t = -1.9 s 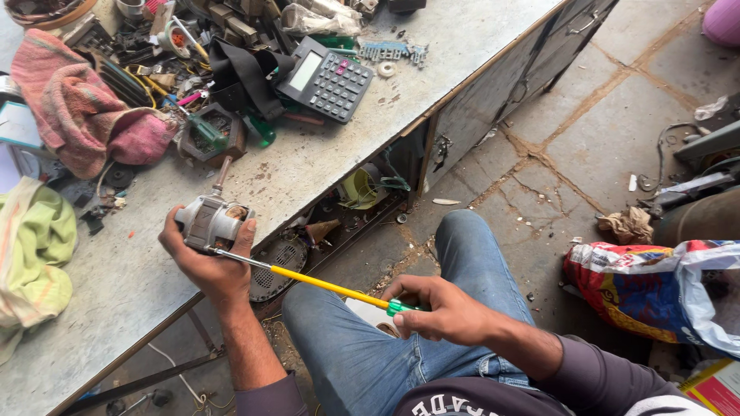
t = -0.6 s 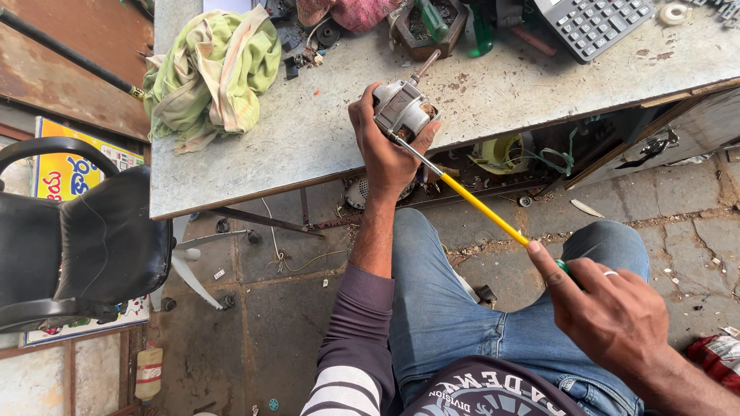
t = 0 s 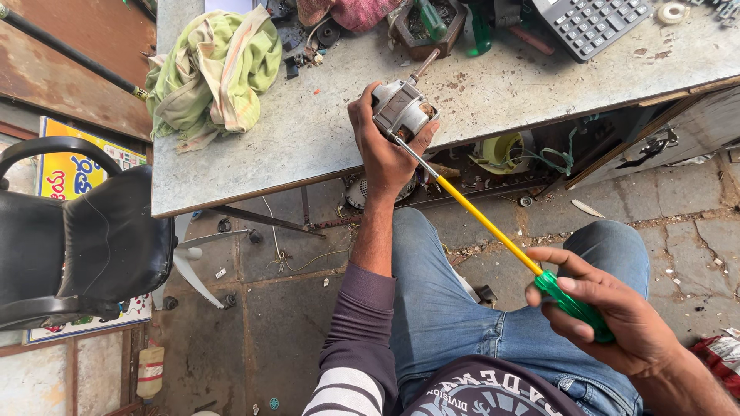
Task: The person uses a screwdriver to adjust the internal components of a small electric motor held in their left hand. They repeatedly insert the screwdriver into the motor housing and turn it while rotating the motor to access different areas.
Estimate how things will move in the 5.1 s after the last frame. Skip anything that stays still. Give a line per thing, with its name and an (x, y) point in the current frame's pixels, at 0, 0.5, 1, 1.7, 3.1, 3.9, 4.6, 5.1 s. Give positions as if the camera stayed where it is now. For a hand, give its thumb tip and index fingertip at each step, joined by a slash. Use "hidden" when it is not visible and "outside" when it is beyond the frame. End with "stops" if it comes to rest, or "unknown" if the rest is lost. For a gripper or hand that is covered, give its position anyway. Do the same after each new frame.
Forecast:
long yellow screwdriver with green handle: (502, 237) (497, 231) (499, 224) (497, 229) (495, 222) (496, 227) (503, 215) (504, 222)
right hand: (568, 282)/(534, 257) (545, 292)/(529, 255) (548, 290)/(550, 245) (566, 273)/(535, 264) (547, 287)/(555, 240) (554, 280)/(533, 254) (578, 272)/(540, 243) (577, 285)/(549, 250)

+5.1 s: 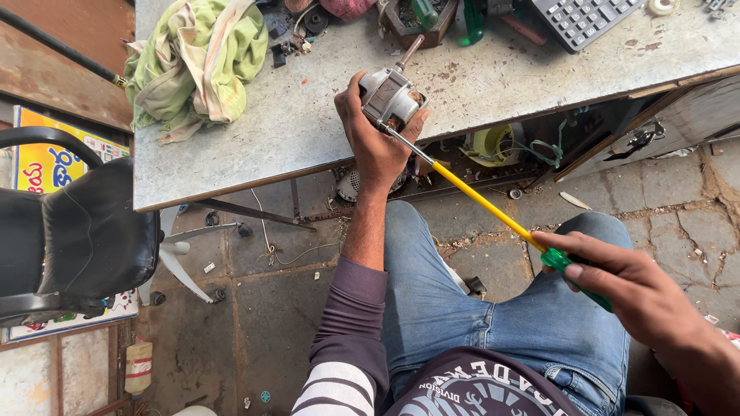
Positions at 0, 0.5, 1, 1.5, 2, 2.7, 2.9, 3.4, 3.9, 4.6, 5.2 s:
long yellow screwdriver with green handle: (497, 213) (501, 214) (499, 204) (506, 213) (506, 219) (506, 203) (513, 210) (512, 210) (512, 200) (520, 206) (522, 200)
right hand: (570, 275)/(542, 240) (559, 253)/(529, 232) (552, 268)/(541, 228) (565, 280)/(559, 225) (565, 262)/(540, 242) (586, 258)/(544, 227) (559, 271)/(556, 215) (575, 245)/(551, 237) (591, 249)/(553, 221) (592, 231)/(566, 224) (576, 245)/(559, 208)

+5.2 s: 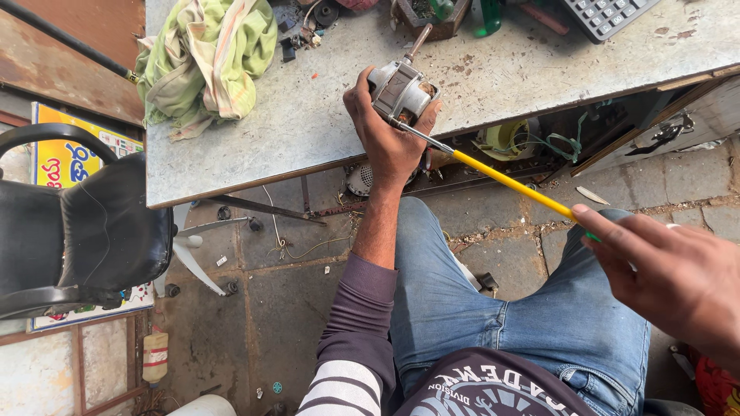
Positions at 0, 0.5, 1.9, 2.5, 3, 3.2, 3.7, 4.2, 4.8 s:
long yellow screwdriver with green handle: (536, 196) (538, 206) (540, 197) (540, 185) (538, 174) (533, 163) (546, 163) (555, 168) (550, 174)
left hand: (440, 105)/(371, 69) (439, 106)/(369, 69) (439, 102)/(373, 66) (440, 98)/(371, 66) (433, 91)/(367, 64) (432, 87)/(361, 60) (395, 122)/(383, 95) (382, 106)/(385, 93) (385, 100)/(392, 90)
right hand: (593, 243)/(576, 205) (612, 262)/(595, 222) (608, 242)/(604, 216) (605, 231)/(616, 214) (606, 229)/(618, 201) (620, 221)/(614, 198) (609, 211)/(619, 192) (600, 219)/(619, 196) (595, 224)/(616, 202)

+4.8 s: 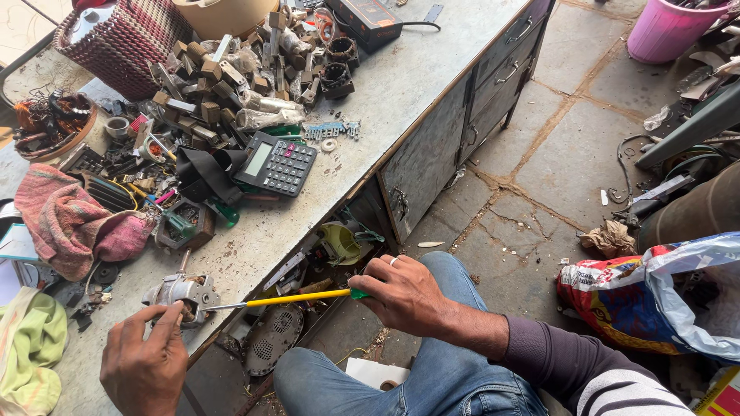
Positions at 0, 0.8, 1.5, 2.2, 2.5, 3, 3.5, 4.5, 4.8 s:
small silver electric motor: (184, 298) (181, 300) (178, 300) (169, 312) (170, 313) (167, 315) (165, 315) (174, 304) (173, 311)
long yellow screwdriver with green handle: (305, 297) (302, 298) (300, 300) (294, 308) (296, 313) (296, 316) (298, 315) (292, 311) (311, 316)
left hand: (176, 320)/(175, 310) (173, 321)/(172, 306) (175, 322)/(171, 311) (172, 334)/(166, 323) (166, 341)/(169, 325) (177, 338)/(168, 326) (172, 341)/(170, 327) (189, 334)/(181, 322) (203, 324)/(127, 300)
right hand: (359, 303)/(353, 285) (355, 305)/(349, 286) (352, 305)/(347, 288) (349, 305)/(343, 290) (351, 311)/(342, 293) (350, 315)/(340, 297) (351, 318)/(342, 297) (339, 314)/(334, 295) (364, 309)/(356, 292)

